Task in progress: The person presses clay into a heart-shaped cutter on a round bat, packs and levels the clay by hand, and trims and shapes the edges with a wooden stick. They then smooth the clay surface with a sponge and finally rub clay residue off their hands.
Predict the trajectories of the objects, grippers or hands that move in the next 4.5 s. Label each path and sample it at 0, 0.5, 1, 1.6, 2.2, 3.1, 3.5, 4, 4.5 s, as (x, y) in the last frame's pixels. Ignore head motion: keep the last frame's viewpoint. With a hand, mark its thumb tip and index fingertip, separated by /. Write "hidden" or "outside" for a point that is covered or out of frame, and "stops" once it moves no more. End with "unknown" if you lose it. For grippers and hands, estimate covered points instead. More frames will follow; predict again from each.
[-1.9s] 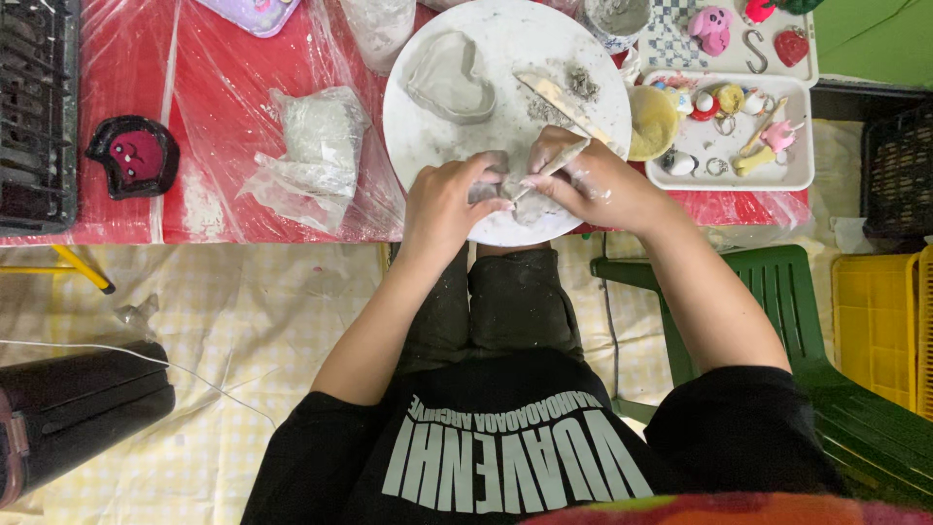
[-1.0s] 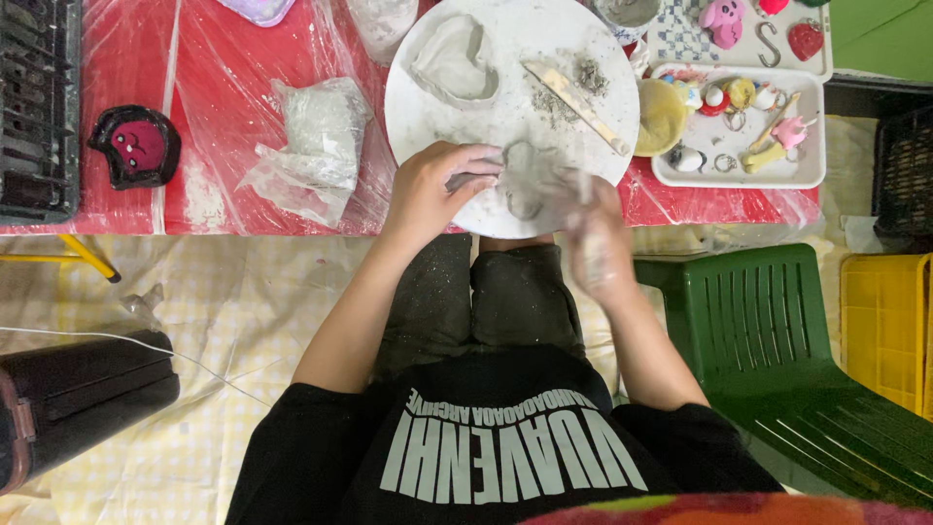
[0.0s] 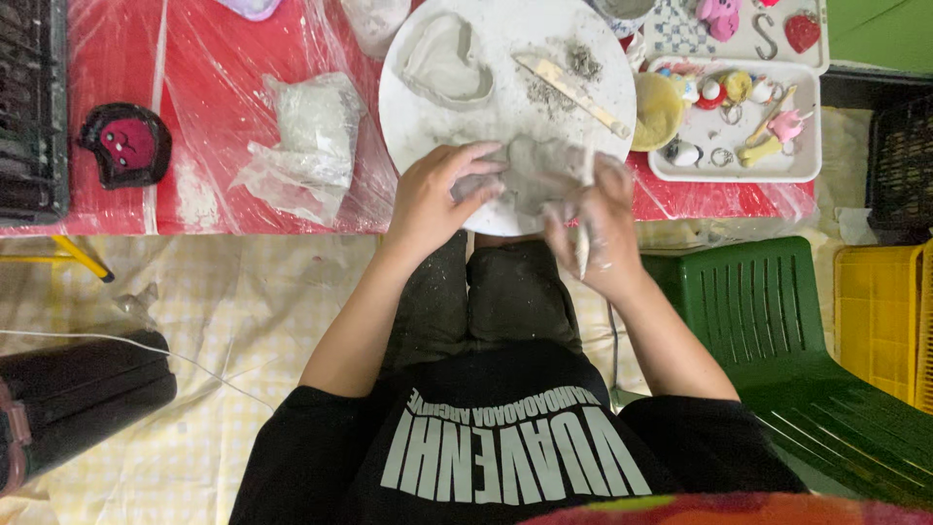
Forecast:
thin wooden modelling stick: (586, 209) (613, 189) (635, 186) (601, 211) (632, 216) (586, 186) (570, 190) (569, 188) (585, 187)
left hand: (501, 187)/(498, 142) (493, 183)/(495, 146) (490, 179)/(496, 147) (520, 190)/(527, 172) (479, 172)/(490, 131) (494, 203)/(499, 150) (497, 204)/(501, 152) (496, 204)/(501, 152) (512, 207)/(504, 156)
right hand: (547, 207)/(570, 209) (558, 191)/(596, 195) (576, 183)/(620, 188) (562, 206)/(589, 213) (627, 213)/(628, 200) (560, 181)/(558, 189) (549, 185)/(549, 189) (553, 178)/(554, 187) (560, 182)/(561, 189)

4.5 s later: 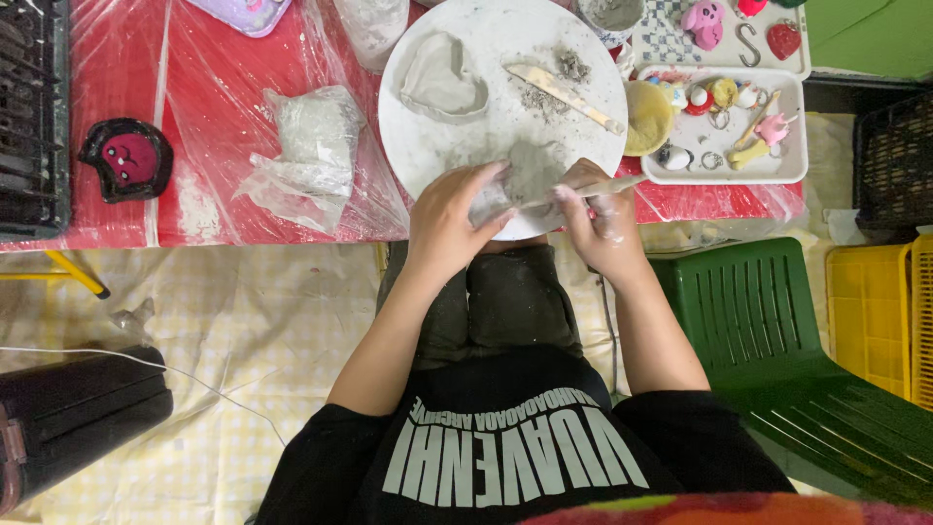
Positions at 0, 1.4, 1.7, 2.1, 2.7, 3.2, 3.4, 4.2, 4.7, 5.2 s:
thin wooden modelling stick: (580, 193) (638, 180) (623, 166) (616, 173) (604, 194) (589, 209) (588, 203) (633, 228) (604, 233) (579, 215)
flower-shaped gray clay piece: (535, 174) (535, 174) (535, 174) (527, 179) (512, 182) (501, 180) (502, 181) (570, 142) (576, 111) (572, 123)
left hand: (509, 213)/(500, 163) (496, 214)/(508, 179) (488, 201)/(492, 145) (486, 204)/(489, 165) (470, 195)/(466, 164) (475, 232)/(433, 178) (471, 232)/(427, 175) (503, 230)/(508, 206) (547, 188)/(569, 131) (543, 203)/(566, 138)
right hand: (556, 188)/(557, 195) (637, 171)/(630, 169) (614, 156)/(605, 149) (606, 167)/(597, 161) (599, 186)/(590, 179) (587, 201)/(579, 192) (580, 196)/(570, 187) (636, 229)/(642, 209) (613, 223)/(607, 209) (589, 205)/(582, 198)

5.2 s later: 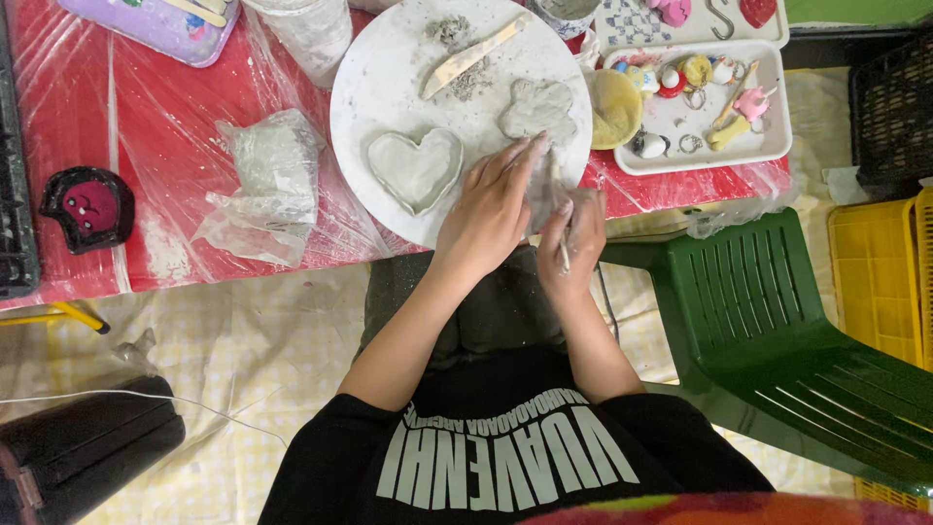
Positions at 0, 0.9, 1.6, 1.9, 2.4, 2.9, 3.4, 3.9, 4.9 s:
thin wooden modelling stick: (560, 211) (572, 205) (587, 216) (588, 155) (591, 154) (591, 139) (583, 145) (594, 141) (599, 157)
left hand: (522, 202)/(537, 135) (522, 205)/(535, 133) (504, 219)/(530, 143) (505, 218)/(530, 147) (506, 215)/(526, 143) (505, 213)/(523, 141) (502, 213)/(518, 137) (499, 210)/(515, 135) (502, 217)/(532, 146)
right hand: (569, 200)/(562, 194) (572, 192)/(564, 189) (608, 194)/(590, 208) (588, 119)/(586, 149) (595, 110)/(591, 144) (573, 103)/(585, 134) (571, 109)/(578, 137) (583, 104)/(589, 137) (607, 119)/(599, 153)

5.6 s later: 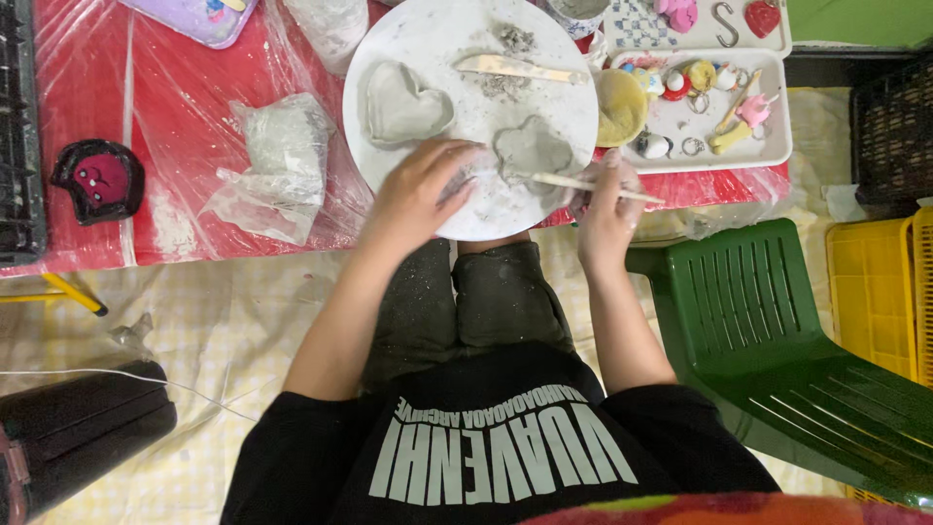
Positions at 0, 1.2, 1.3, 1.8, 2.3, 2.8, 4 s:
thin wooden modelling stick: (583, 185) (630, 123) (623, 130) (533, 205) (537, 203) (544, 193) (533, 200)
flower-shaped gray clay piece: (532, 153) (514, 173) (515, 173) (496, 176) stops
left hand: (478, 183)/(481, 146) (462, 218)/(494, 170) (462, 217)/(497, 178) (473, 218)/(491, 165) (490, 209)/(476, 117) (481, 201)/(477, 129) (483, 198)/(463, 139)
right hand: (610, 158)/(583, 181) (647, 107)/(636, 113) (630, 106)/(617, 113) (510, 219)/(518, 214) (507, 217)/(525, 200) (515, 220)/(532, 208) (517, 220)/(530, 210)

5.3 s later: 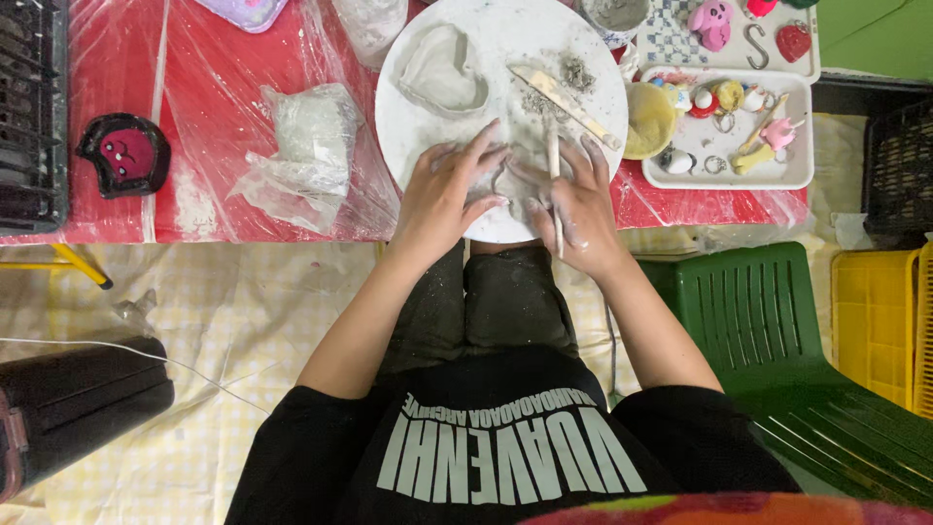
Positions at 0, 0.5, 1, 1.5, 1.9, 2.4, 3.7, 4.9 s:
thin wooden modelling stick: (555, 187) (571, 181) (574, 188) (563, 225) (574, 211) (556, 215) (557, 221) (595, 209)
left hand: (505, 203)/(491, 122) (504, 206)/(483, 118) (505, 217)/(488, 114) (498, 228)/(493, 121) (503, 226)/(501, 125) (504, 226)/(499, 129) (497, 243)/(506, 139) (514, 261)/(520, 191)
right hand: (534, 202)/(545, 193) (551, 195)/(542, 179) (547, 201)/(553, 199) (539, 231)/(550, 231) (542, 222)/(553, 226) (537, 224)/(548, 229) (528, 234)/(546, 236) (531, 253)/(573, 221)

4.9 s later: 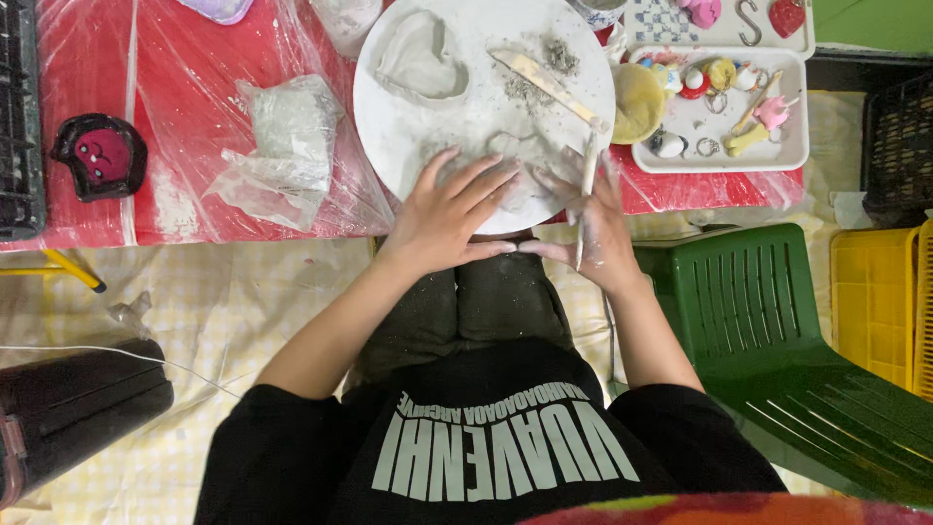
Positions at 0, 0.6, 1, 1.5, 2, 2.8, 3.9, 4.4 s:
thin wooden modelling stick: (586, 197) (556, 206) (562, 203) (552, 195) (555, 191) (557, 187) (556, 196) (550, 200)
left hand: (507, 252)/(510, 181) (475, 241)/(493, 185) (465, 240)/(498, 186) (471, 234)/(493, 157) (464, 235)/(504, 176) (471, 229)/(491, 171) (462, 230)/(495, 184) (465, 222)/(495, 189)
right hand: (523, 243)/(563, 209) (530, 235)/(522, 210) (527, 229)/(538, 216) (525, 227)/(529, 204) (524, 227)/(535, 204) (519, 228)/(536, 202) (520, 231)/(530, 210) (517, 231)/(536, 218)

